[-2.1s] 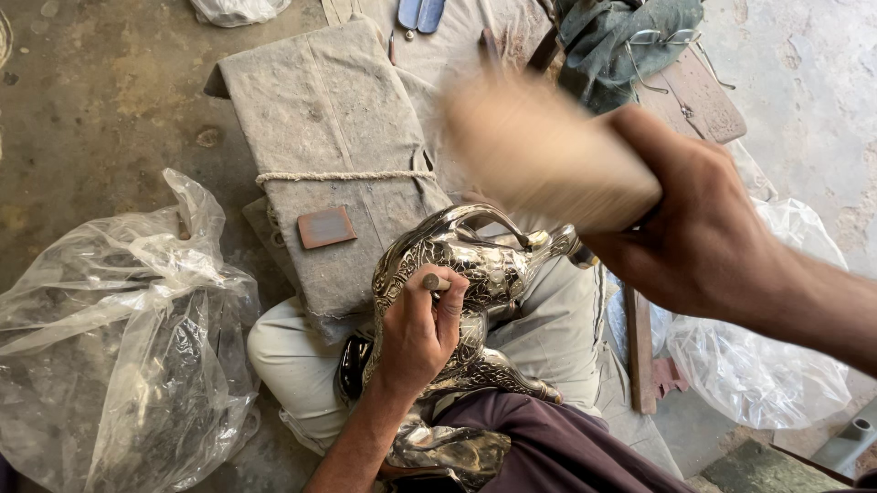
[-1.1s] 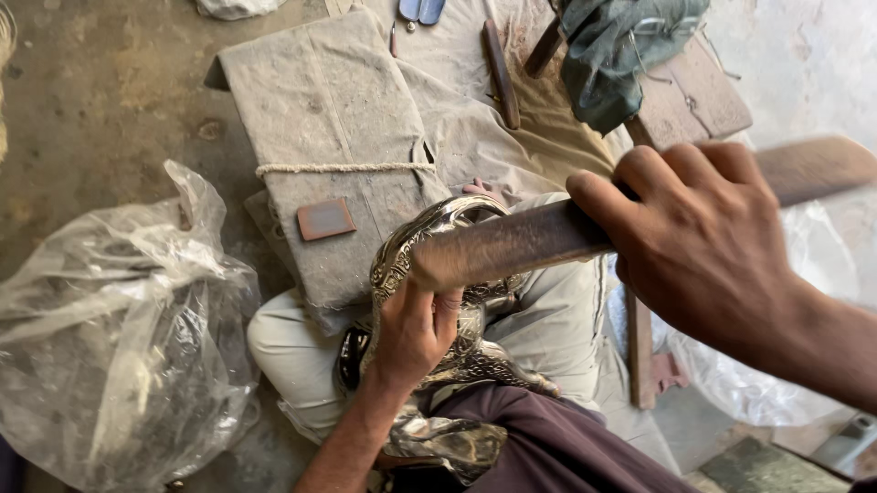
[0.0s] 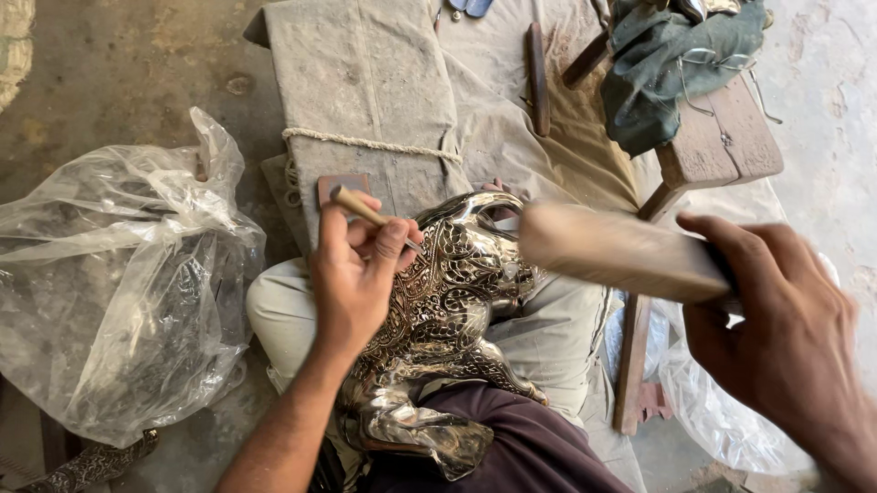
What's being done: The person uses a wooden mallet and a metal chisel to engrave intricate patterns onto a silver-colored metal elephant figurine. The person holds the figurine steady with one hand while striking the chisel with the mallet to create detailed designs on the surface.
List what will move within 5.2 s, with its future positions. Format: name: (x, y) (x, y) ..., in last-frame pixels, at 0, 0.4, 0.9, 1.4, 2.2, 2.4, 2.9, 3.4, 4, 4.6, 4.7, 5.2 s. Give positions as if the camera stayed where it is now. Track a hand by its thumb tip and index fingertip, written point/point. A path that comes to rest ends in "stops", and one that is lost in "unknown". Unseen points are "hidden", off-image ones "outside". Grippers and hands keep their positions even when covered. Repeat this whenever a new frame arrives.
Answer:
wooden mallet stick: (665, 264) (659, 306) (654, 268) (695, 273) (627, 294) (626, 289) (646, 286) (635, 303) (616, 287) (663, 241) (664, 242) (647, 250)
metal chisel: (375, 219) (462, 235) (502, 261) (511, 265) (523, 266) (522, 266) (526, 268) (528, 270) (485, 250) (493, 256) (494, 256) (503, 257)
left hand: (394, 228)/(383, 217) (472, 267)/(468, 229) (482, 284)/(505, 249) (492, 291)/(511, 252) (497, 286)/(526, 252) (495, 287)/(525, 251) (493, 285)/(516, 258) (488, 279)/(524, 255) (486, 279)/(487, 244) (486, 287)/(496, 245) stops
right hand: (703, 292)/(702, 218) (644, 345)/(665, 303) (635, 292)/(657, 255) (632, 302)/(648, 270) (616, 315)/(634, 289) (620, 315)/(641, 289) (622, 319)/(631, 286) (606, 323)/(623, 294) (635, 294)/(630, 269) (643, 268)/(652, 231) (646, 269)/(649, 240) (642, 282)/(659, 236)

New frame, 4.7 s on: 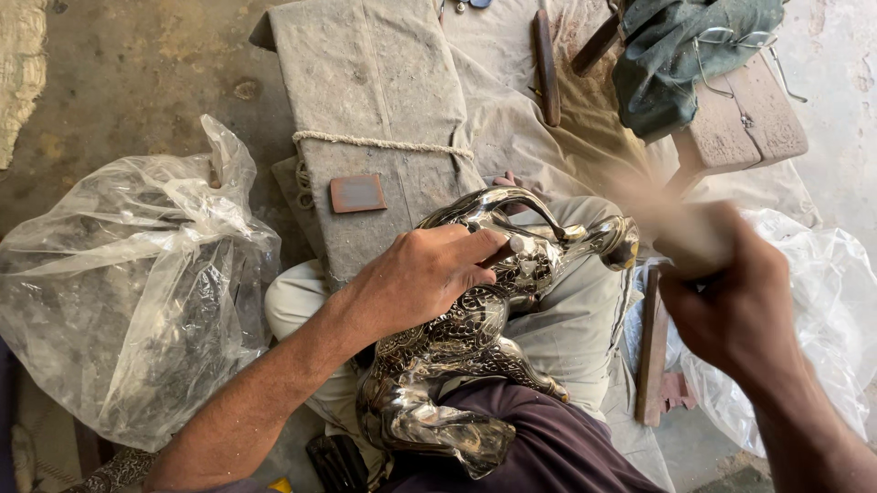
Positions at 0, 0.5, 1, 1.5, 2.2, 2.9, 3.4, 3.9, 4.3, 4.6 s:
wooden mallet stick: (681, 230) (663, 239) (712, 222) (702, 240) (640, 279) (649, 279) (659, 254) (672, 256) (670, 255) (663, 250)
metal chisel: (502, 252) (511, 252) (516, 252) (521, 254) (514, 261) (500, 241) (513, 258) stops
left hand: (496, 281)/(505, 239) (498, 286)/(508, 244) (498, 283)/(511, 245) (499, 282)/(514, 247) (497, 280)/(524, 251) (497, 269)/(505, 227) (499, 284)/(516, 244) (500, 280)/(523, 242) (500, 278)/(529, 243) (494, 274)/(517, 244)
right hand: (662, 258)/(666, 228) (659, 273)/(676, 224) (668, 264)/(673, 225) (654, 277)/(661, 247) (657, 304)/(668, 267) (650, 318)/(666, 273) (672, 289)/(679, 248) (663, 293)/(682, 247) (669, 275)/(684, 235) (667, 294)/(693, 239)

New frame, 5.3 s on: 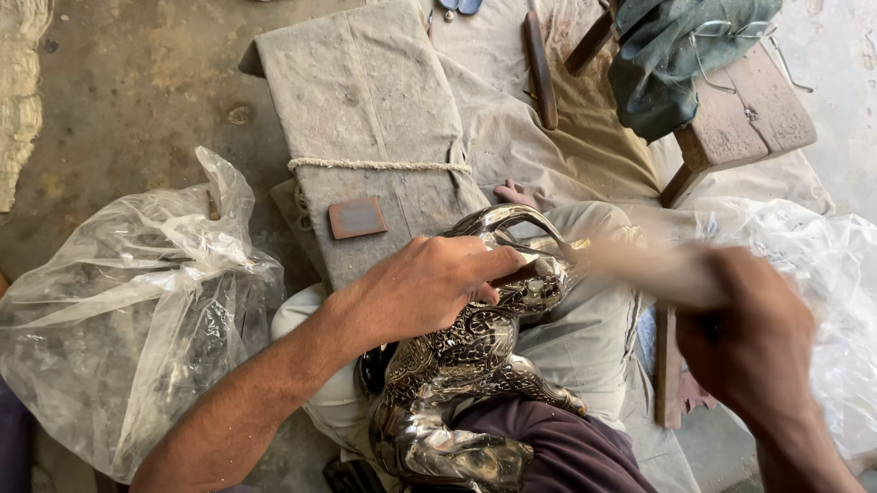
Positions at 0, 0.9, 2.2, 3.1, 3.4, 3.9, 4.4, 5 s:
wooden mallet stick: (669, 271) (777, 258) (687, 265) (698, 209) (708, 211) (687, 215) (693, 220) (667, 239)
metal chisel: (523, 273) (528, 270) (429, 230) (540, 234) (521, 222) (539, 241) (421, 268) (454, 294)
left hand: (494, 284)/(526, 257) (484, 278)/(522, 261) (455, 262)/(443, 237) (535, 267)/(545, 222) (524, 255)/(525, 211) (530, 274)/(541, 229) (454, 277)/(437, 260) (480, 292)/(467, 282)
right hand: (683, 294)/(701, 249) (680, 297)/(710, 249) (661, 315)/(690, 291) (714, 239)/(731, 178) (725, 249)/(737, 201) (727, 249)/(726, 194) (729, 257)/(730, 201) (700, 230)/(682, 180)

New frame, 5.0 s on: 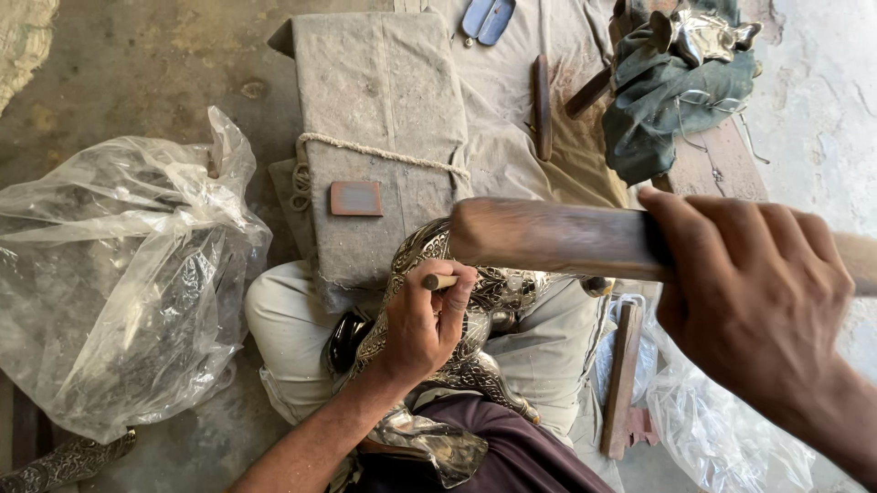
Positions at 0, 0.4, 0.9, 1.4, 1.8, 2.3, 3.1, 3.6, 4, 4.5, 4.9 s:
wooden mallet stick: (644, 246) (631, 219) (566, 242) (611, 238) (584, 250) (610, 246) (635, 241) (608, 174) (574, 201) (580, 186) (575, 207)
metal chisel: (441, 282) hidden hidden hidden hidden hidden (385, 235) (490, 228) (491, 241) (493, 237) (489, 245)
left hand: (467, 283)/(456, 273) (458, 282)/(444, 261) (456, 294)/(434, 279) (466, 290)/(459, 276) (460, 293)/(453, 276) (463, 296)/(460, 280) (419, 250)/(402, 237) (504, 256)/(499, 213) (504, 257)/(500, 222) (506, 262)/(499, 229) (505, 262)/(493, 239)
right hand: (672, 243)/(663, 194) (596, 214)/(550, 174) (617, 224)/(571, 191) (606, 232)/(580, 189) (625, 232)/(599, 207) (612, 233)/(588, 188) (681, 257)/(690, 192) (620, 245)/(642, 205) (601, 212)/(612, 187) (615, 217)/(621, 186) (609, 218)/(611, 192)

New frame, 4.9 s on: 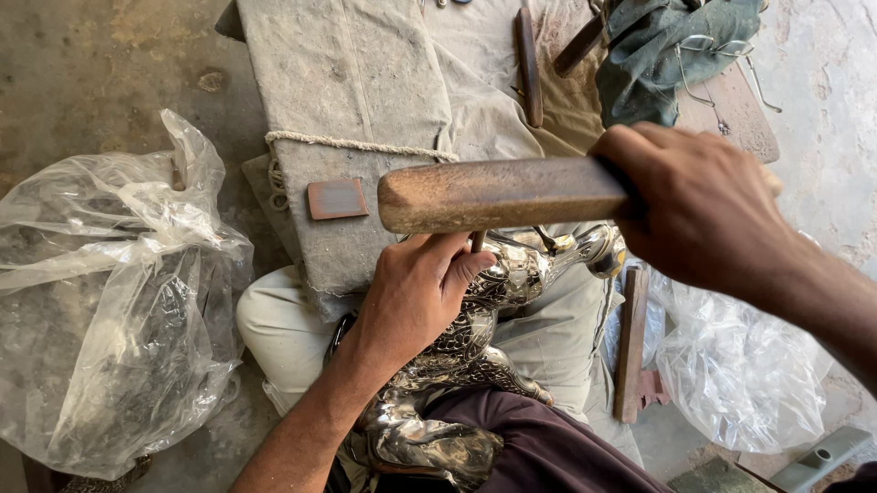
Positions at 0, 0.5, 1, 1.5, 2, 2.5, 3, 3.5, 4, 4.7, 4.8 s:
wooden mallet stick: (569, 190) (581, 192) (612, 112) (698, 266) (742, 198) (579, 177) (597, 212) (599, 130) (575, 190) (595, 186) (583, 112)
metal chisel: (477, 242) (483, 249) (437, 223) (371, 254) (475, 233) (479, 234) (481, 245) (477, 230) stops
left hand: (495, 261)/(481, 234) (501, 266)/(484, 248) (458, 241)/(451, 235) (397, 261)/(386, 249) (494, 259)/(483, 216) (494, 257)/(480, 227) (498, 266)/(485, 236) (496, 255)/(481, 227) (497, 267)/(480, 244) (493, 257)/(477, 223) (492, 257)/(478, 218)
right hand: (607, 200)/(609, 171) (617, 205)/(625, 172) (601, 232)/(612, 184) (637, 302)/(648, 278) (653, 274)/(685, 230) (625, 202)/(638, 170) (625, 203)/(627, 172) (633, 193)/(659, 149) (625, 209)/(629, 169) (629, 190)/(619, 155) (621, 184)/(621, 135)

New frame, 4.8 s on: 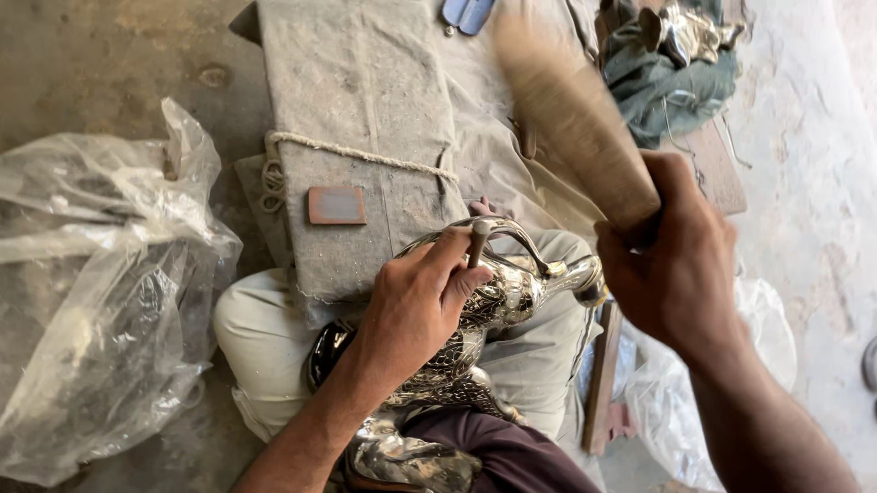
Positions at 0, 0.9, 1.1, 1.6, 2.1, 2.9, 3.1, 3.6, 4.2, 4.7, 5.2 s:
wooden mallet stick: (589, 144) (600, 141) (584, 184) (579, 202) (575, 202) (574, 192) (618, 128) (575, 208) (559, 145) (596, 192) (568, 181)
metal chisel: (477, 245) (477, 241) (475, 233) (474, 241) (472, 238) (473, 240) (483, 247) (471, 247) (471, 249) (421, 247) (461, 245)
left hand: (489, 271)/(478, 232) (490, 269)/(478, 220) (489, 259)/(476, 222) (487, 263)/(476, 221) (487, 263)/(471, 231) (489, 266)/(473, 229) (491, 273)/(478, 241) (488, 269)/(476, 237) (484, 273)/(473, 245) (447, 261)/(433, 243) (480, 271)/(466, 248)
right hand: (617, 214)/(622, 169) (619, 208)/(637, 169) (627, 192)/(627, 169) (622, 200)/(623, 173) (619, 199)/(621, 177) (619, 197)/(618, 176) (638, 188)/(631, 168) (611, 204)/(604, 183) (600, 202)/(596, 175) (647, 234)/(641, 178) (621, 203)/(609, 155)

